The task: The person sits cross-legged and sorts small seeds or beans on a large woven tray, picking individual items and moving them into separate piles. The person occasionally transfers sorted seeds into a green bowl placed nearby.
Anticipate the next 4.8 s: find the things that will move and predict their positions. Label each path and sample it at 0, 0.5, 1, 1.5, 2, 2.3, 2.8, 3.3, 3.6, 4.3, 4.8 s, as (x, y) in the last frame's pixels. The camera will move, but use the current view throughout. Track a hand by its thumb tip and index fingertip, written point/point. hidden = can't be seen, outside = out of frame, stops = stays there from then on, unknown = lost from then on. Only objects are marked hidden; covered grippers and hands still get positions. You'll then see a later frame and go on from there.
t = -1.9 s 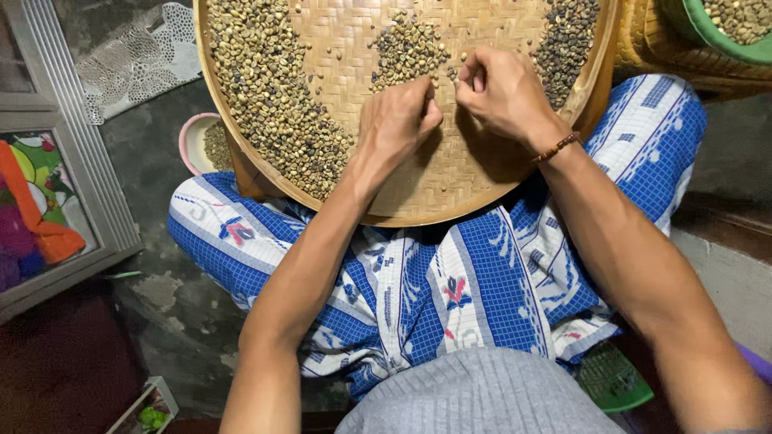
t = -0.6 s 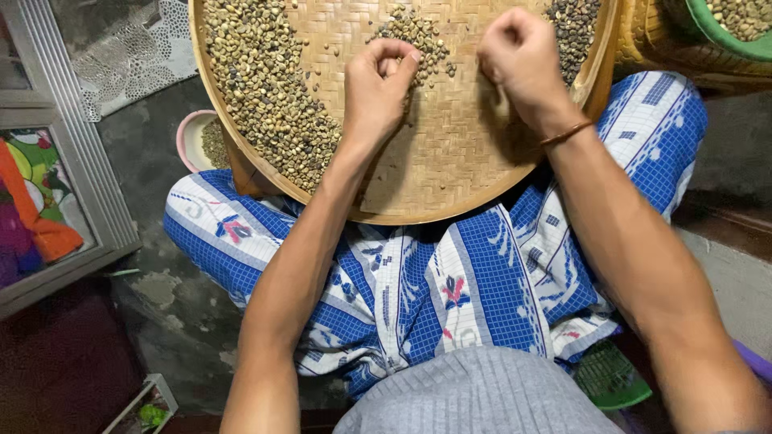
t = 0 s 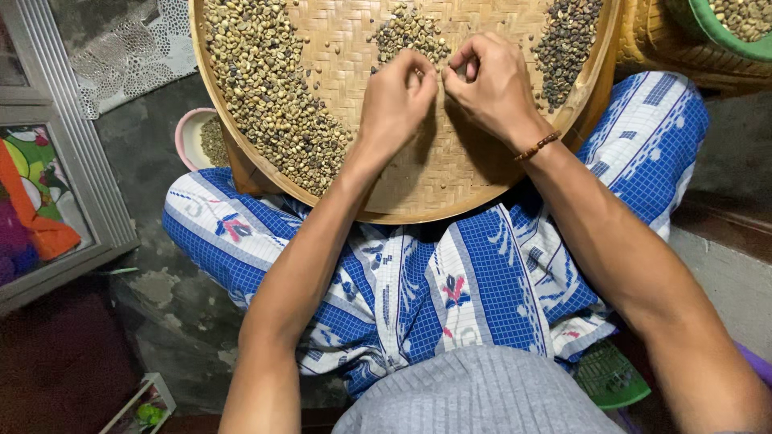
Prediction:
handful of pale coffee beans: (466, 69) (513, 40) (503, 56) (494, 71) hidden hidden hidden (494, 52) (492, 58) (487, 71) (483, 80)
left hand: (428, 73)/(426, 74) (426, 68)/(427, 72) (411, 46)/(415, 61) (412, 89)/(402, 89) (409, 94)/(401, 90) (393, 106)/(384, 103) (405, 92)/(399, 83) (406, 74)/(402, 79) (406, 70)/(407, 81) (408, 91)/(408, 94) (413, 85)/(409, 83)
right hand: (451, 68)/(461, 67) (483, 47)/(484, 42) (460, 73)/(464, 68) (477, 51)/(481, 51) (455, 83)/(448, 70) (457, 81)/(451, 73) (433, 94)/(440, 86) (472, 59)/(470, 55) (454, 84)/(455, 80) (454, 79)/(455, 73) (470, 57)/(472, 58)

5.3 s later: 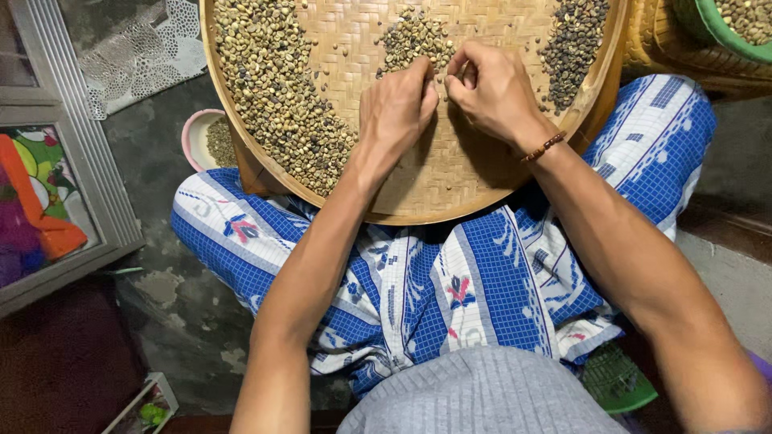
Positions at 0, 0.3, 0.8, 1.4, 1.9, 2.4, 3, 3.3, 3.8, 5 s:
handful of pale coffee beans: (487, 65) (486, 58) (492, 59) (499, 60) (525, 71) (555, 84) hidden hidden hidden hidden
handful of pale coffee beans: hidden (395, 69) (389, 80) hidden hidden (465, 70) hidden hidden hidden hidden
left hand: (429, 84)/(424, 81) (421, 71)/(418, 66) (394, 54)/(399, 67) (410, 104)/(409, 103) (408, 70)/(410, 78) (483, 33)/(488, 45) outside outside (443, 2)/(455, 15) (377, 71)/(386, 71)
right hand: (454, 79)/(455, 74) (457, 61)/(461, 58) (447, 77)/(452, 73) (478, 68)/(481, 62) (468, 63)/(471, 58) (548, 57)/(550, 72) outside outside (471, 98)/(472, 35) (428, 88)/(437, 75)

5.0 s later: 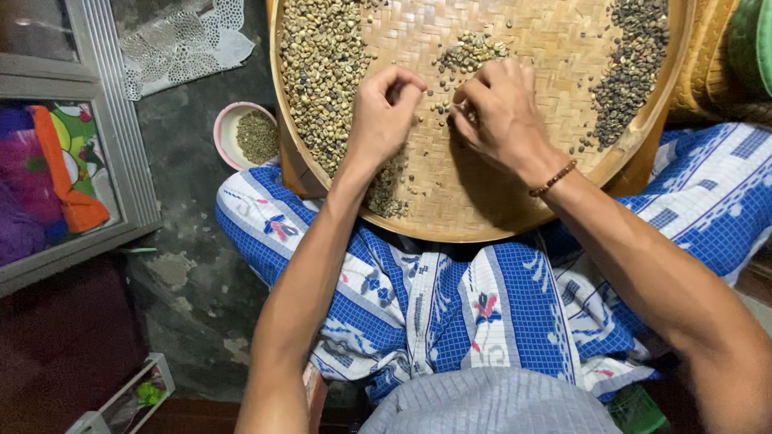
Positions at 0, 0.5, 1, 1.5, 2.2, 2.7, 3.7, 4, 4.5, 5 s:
left hand: (412, 90)/(420, 91) (418, 115)/(408, 109) (414, 100)/(411, 104) (431, 116)/(429, 108) (428, 117)/(428, 111) (427, 96)/(425, 97) (429, 106)/(432, 101) (438, 121)/(439, 118) (422, 89)/(427, 104) (443, 129)/(441, 128)
right hand: (457, 111)/(468, 100) (474, 74)/(479, 70) (454, 101)/(454, 98) (481, 87)/(483, 83) (483, 79)/(484, 79) (463, 122)/(469, 115) (471, 104)/(476, 100) (479, 106)/(480, 98) (458, 118)/(466, 113) (482, 104)/(483, 99)

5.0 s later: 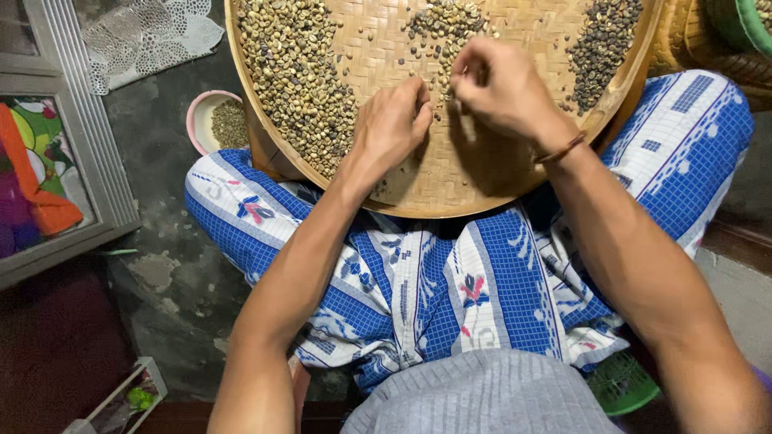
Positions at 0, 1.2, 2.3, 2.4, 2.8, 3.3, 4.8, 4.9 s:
handful of pale coffee beans: hidden hidden hidden hidden (487, 64) hidden (505, 49) (498, 55)
left hand: (422, 107)/(421, 106) (411, 72)/(408, 77) (406, 72)/(405, 74) (414, 82)/(412, 76) (428, 95)/(429, 92) (413, 62)/(412, 68) (432, 86)/(427, 81) (434, 83)/(430, 83)
right hand: (461, 78)/(462, 72) (448, 87)/(455, 79) (463, 81)/(464, 74) (456, 84)/(460, 78) (463, 69)/(465, 67) (456, 90)/(462, 87) (478, 54)/(476, 51) (472, 67)/(467, 59)

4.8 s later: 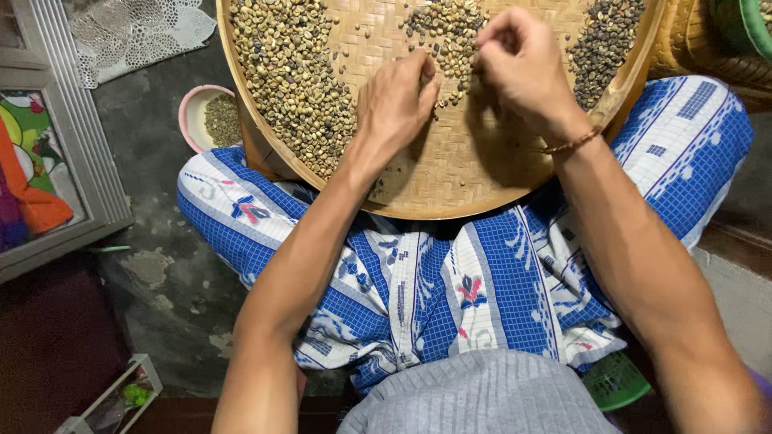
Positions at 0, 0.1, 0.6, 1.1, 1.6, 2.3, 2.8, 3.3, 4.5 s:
handful of pale coffee beans: (507, 42) (499, 48) (467, 76) (467, 74) (466, 72) (469, 73) (487, 66) hidden (494, 66)
handful of pale coffee beans: hidden hidden (397, 63) hidden hidden (375, 69) (383, 65) (391, 61) (406, 66)
left hand: (430, 80)/(426, 76) (433, 77)/(428, 78) (421, 58)/(417, 65) (427, 83)/(426, 83) (425, 75)/(420, 73) (378, 39)/(387, 58) (403, 68)/(410, 60) (411, 55)/(406, 60) (420, 70)/(420, 70)
right hand: (478, 47)/(476, 44) (472, 61)/(467, 53) (456, 78)/(459, 70) (477, 42)/(476, 44) (452, 71)/(460, 65) (461, 78)/(464, 74) (475, 45)/(476, 46) (455, 65)/(460, 66) (475, 71)/(473, 66)

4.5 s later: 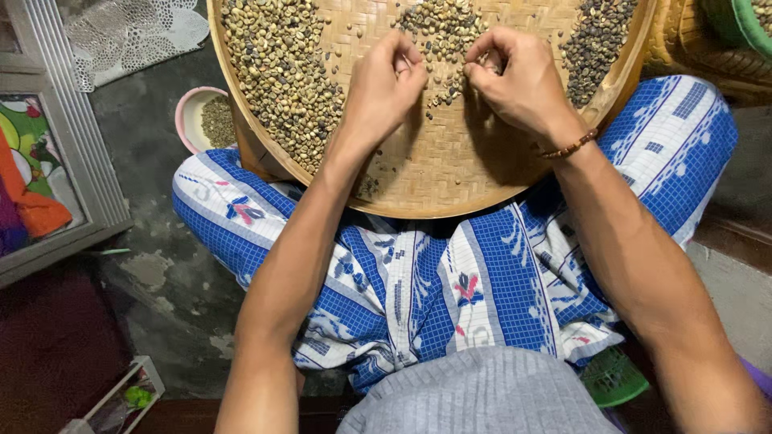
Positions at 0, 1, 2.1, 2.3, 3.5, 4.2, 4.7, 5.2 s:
handful of pale coffee beans: (490, 61) hidden hidden hidden hidden hidden (522, 61) (498, 68)
handful of pale coffee beans: (401, 63) (398, 59) hidden hidden (394, 78) hidden hidden (407, 83)
left hand: (415, 67)/(415, 66) (419, 58)/(414, 63) (435, 79)/(425, 75) (418, 67)/(409, 62) (403, 51)/(407, 59) (409, 45)/(408, 57) (435, 82)/(432, 77) (416, 58)/(415, 63)
right hand: (471, 67)/(468, 62) (458, 74)/(459, 72) (466, 71)/(463, 64) (458, 79)/(459, 72) (455, 69)/(460, 63) (469, 81)/(467, 82) (507, 38)/(509, 43) (487, 75)/(482, 70)

